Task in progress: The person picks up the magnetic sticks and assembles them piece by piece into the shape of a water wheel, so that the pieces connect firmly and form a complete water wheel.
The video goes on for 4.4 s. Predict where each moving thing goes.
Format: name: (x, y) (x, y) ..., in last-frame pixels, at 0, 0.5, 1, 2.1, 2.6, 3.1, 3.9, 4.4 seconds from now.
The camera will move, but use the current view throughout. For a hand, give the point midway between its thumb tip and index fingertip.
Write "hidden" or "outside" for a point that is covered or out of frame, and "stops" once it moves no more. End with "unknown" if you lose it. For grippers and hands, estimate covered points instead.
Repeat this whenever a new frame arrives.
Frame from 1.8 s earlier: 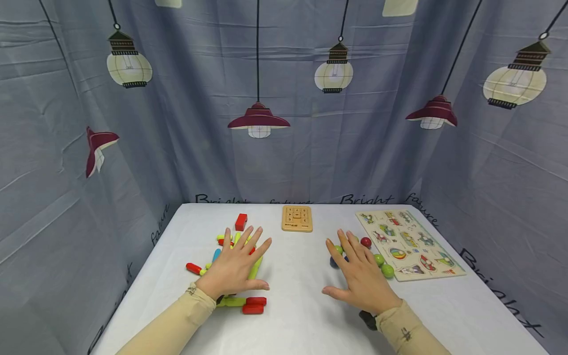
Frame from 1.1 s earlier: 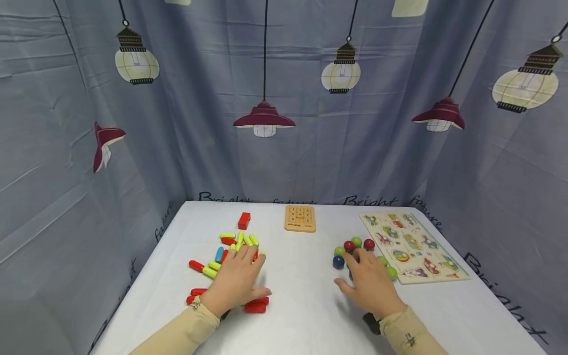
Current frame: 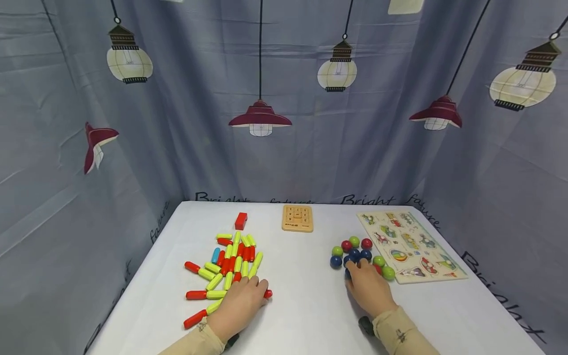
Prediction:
blue magnetic ball: (348, 274) (332, 272) (304, 274) (309, 278) stops
red magnetic stick: (266, 294) (286, 277) (290, 279) (304, 297) (305, 297) (307, 298) hidden hidden
yellow magnetic stick: (258, 259) (258, 259) (258, 259) (263, 266) (266, 266) (284, 276) (297, 290) (297, 291)
left hand: (269, 300) (292, 283) (297, 283) (267, 271) (267, 269) (286, 279) (262, 279) (257, 274)
right hand: (353, 275) (332, 276) (309, 273) stops

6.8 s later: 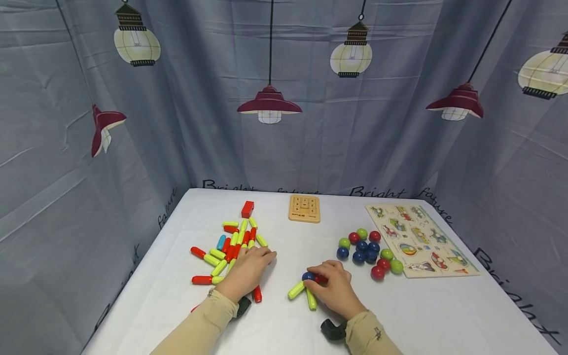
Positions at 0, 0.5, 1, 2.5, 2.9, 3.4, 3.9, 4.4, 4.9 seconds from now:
red magnetic stick: (319, 279) (317, 278) (318, 273) (309, 262) (304, 260) (300, 264) (299, 262) (299, 265) (293, 273)
yellow magnetic stick: (311, 299) (310, 299) (310, 295) hidden hidden (319, 279) (319, 278) (318, 274) (317, 270)
yellow magnetic stick: (296, 290) (295, 291) (295, 287) (309, 297) (308, 293) (314, 295) (312, 293) (318, 277) (317, 285)
red magnetic stick: (265, 253) (271, 266) (290, 272) (295, 290) (294, 290) (299, 295) (298, 293) (304, 295) (316, 302)
yellow magnetic stick: (261, 240) (261, 240) (261, 240) (280, 269) (291, 275) (288, 278) (287, 277) (291, 281) (298, 294)
yellow magnetic stick: hidden hidden hidden hidden hidden (251, 245) (257, 244) (262, 256) (259, 248)
left hand: (275, 262) (276, 266) (295, 272) (286, 272) (298, 280) (286, 263) (265, 255) (269, 259) (267, 260)

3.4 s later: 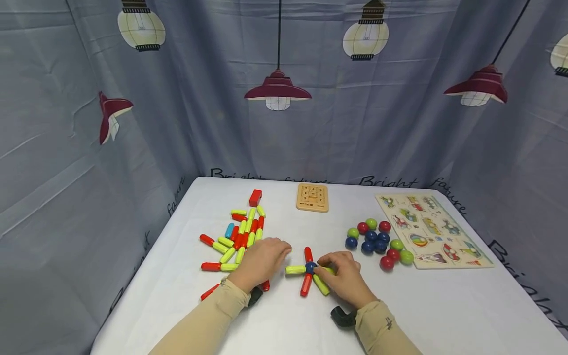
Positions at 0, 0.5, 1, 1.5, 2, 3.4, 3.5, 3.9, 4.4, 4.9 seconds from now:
red magnetic stick: (308, 254) (307, 253) (307, 255) (301, 263) (300, 267) (296, 280) (296, 280) hidden hidden hidden
yellow magnetic stick: (327, 270) (327, 268) (326, 265) (325, 261) (324, 258) (301, 257) (301, 257) hidden hidden hidden
yellow magnetic stick: (321, 285) (320, 283) (326, 267) (325, 275) (330, 274) (315, 257) stops
red magnetic stick: (306, 285) (305, 283) (312, 285) (323, 292) (327, 291) (325, 269) stops
yellow magnetic stick: (296, 269) (295, 268) (299, 272) (306, 285) (312, 288) (322, 284) stops
yellow magnetic stick: (259, 235) (264, 234) (269, 246) (267, 238) (272, 248) (296, 267) (296, 267) hidden hidden hidden
left hand: (294, 253) (273, 245) (277, 249) (275, 250) (275, 249) (299, 269) (301, 267) (320, 277) stops
right hand: (321, 268) (320, 265) (318, 269) (317, 271) (318, 271) (338, 252) (352, 247) (352, 247) (354, 246) (349, 251)

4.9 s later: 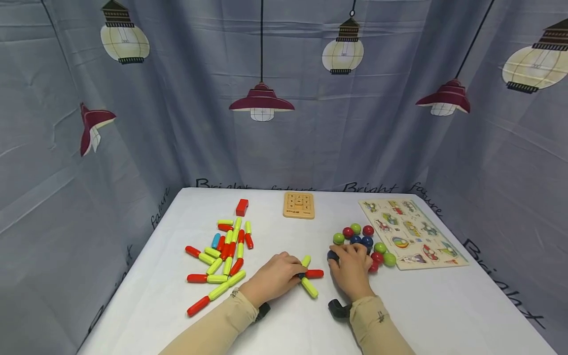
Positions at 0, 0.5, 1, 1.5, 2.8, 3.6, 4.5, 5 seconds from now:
yellow magnetic stick: (306, 261) (303, 257) (303, 254) (305, 253) (311, 267) (308, 277) (305, 271) (305, 272)
red magnetic stick: (314, 274) (312, 269) (311, 264) (314, 263) (312, 279) (305, 288) stops
yellow magnetic stick: (309, 287) (308, 283) (309, 279) (311, 278) (299, 290) (285, 297) stops
blue magnetic ball: (333, 256) (330, 259) (326, 262) (327, 260) (328, 283) (318, 299) stops
blue magnetic ball: hidden hidden hidden hidden (351, 253) (333, 263) (321, 265) (319, 269)
right hand: (335, 255) (335, 259) (331, 260) (333, 257) (354, 251) (336, 261) (325, 263) (334, 257)

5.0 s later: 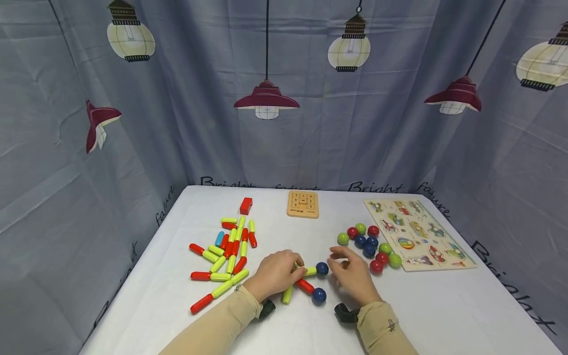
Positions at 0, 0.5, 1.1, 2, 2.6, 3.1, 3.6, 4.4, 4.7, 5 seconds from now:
yellow magnetic stick: (296, 265) (298, 262) (308, 278) (308, 275) (309, 276) (307, 283) (307, 287) (316, 288) stops
yellow magnetic stick: (309, 272) (308, 274) (300, 289) (301, 291) (302, 291) (296, 293) (296, 295) (304, 299) stops
red magnetic stick: (304, 286) (303, 287) (287, 291) (289, 296) (288, 295) (282, 291) (281, 295) (286, 294) stops
yellow magnetic stick: hidden hidden (304, 265) (301, 265) (299, 265) (305, 271) (307, 275) (315, 270) stops
blue magnetic ball: (319, 296) (317, 298) (282, 308) (288, 315) (287, 313) (273, 306) (272, 307) (281, 309) stops
blue magnetic ball: (322, 269) (323, 274) (310, 305) (313, 305) (313, 305) (300, 313) (298, 314) (308, 315) stops
red magnetic ball: (376, 266) (374, 264) (338, 267) (324, 271) (322, 274) (323, 290) (323, 295) (331, 295) stops
green magnetic ball: (343, 239) (343, 239) (343, 239) (343, 239) (343, 239) (341, 243) (338, 259) (327, 265) stops
left hand: (309, 272) (301, 276) (303, 276) (311, 278) (304, 276) (303, 279) (308, 281) (318, 285) (318, 284) (310, 280)
right hand: (338, 257) (379, 266) (341, 266) (328, 270) (336, 255) (345, 245) (340, 258) (330, 262) (330, 261) (357, 251)

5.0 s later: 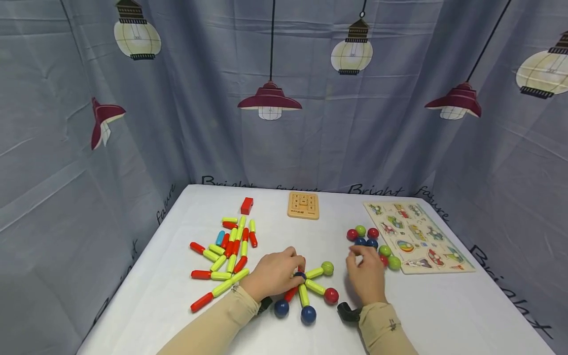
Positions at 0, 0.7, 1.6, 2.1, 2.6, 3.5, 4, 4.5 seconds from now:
blue magnetic ball: (300, 276) (302, 276) (306, 274) (304, 273) (306, 275) (305, 276) (312, 273) (313, 271)
red magnetic stick: hidden (308, 266) (318, 274) (318, 272) (319, 284) (311, 293) (321, 289) (321, 288)
yellow magnetic stick: (315, 287) (313, 291) (304, 291) (303, 292) (294, 288) (298, 282) stops
yellow magnetic stick: (304, 295) (301, 295) (289, 289) hidden hidden hidden hidden (288, 264)
red magnetic stick: (290, 294) (288, 292) hidden hidden hidden hidden (307, 259) (307, 259)
yellow magnetic stick: hidden hidden hidden hidden (312, 263) (319, 272) (326, 269) (327, 268)
yellow magnetic stick: (314, 273) (317, 278) (317, 287) (315, 287) (307, 291) (296, 292) (307, 287) (306, 287)
blue magnetic ball: (281, 309) (276, 302) hidden hidden (279, 253) (296, 249) (303, 247) (303, 247)
blue magnetic ball: (308, 315) (300, 314) hidden hidden hidden (272, 253) (274, 249) (278, 256)
red magnetic ball: (331, 296) (328, 304) (304, 311) (303, 311) (281, 299) hidden hidden (282, 282)
green magnetic ball: (328, 268) (332, 277) (331, 298) (330, 298) (311, 310) (290, 309) (300, 304) (301, 304)
red magnetic ball: (383, 260) (378, 260) (339, 265) (332, 267) (334, 292) (322, 310) (332, 304) (333, 304)
blue magnetic ball: (369, 252) (369, 252) (369, 252) (369, 252) (367, 255) (332, 266) (340, 264) (340, 263)
left hand: (310, 280) (309, 283) (312, 279) (311, 279) (312, 279) (312, 280) (310, 267) (290, 261)
right hand: (357, 252) (384, 262) (345, 264) (339, 266) (371, 254) (339, 266) (344, 262) (343, 259)

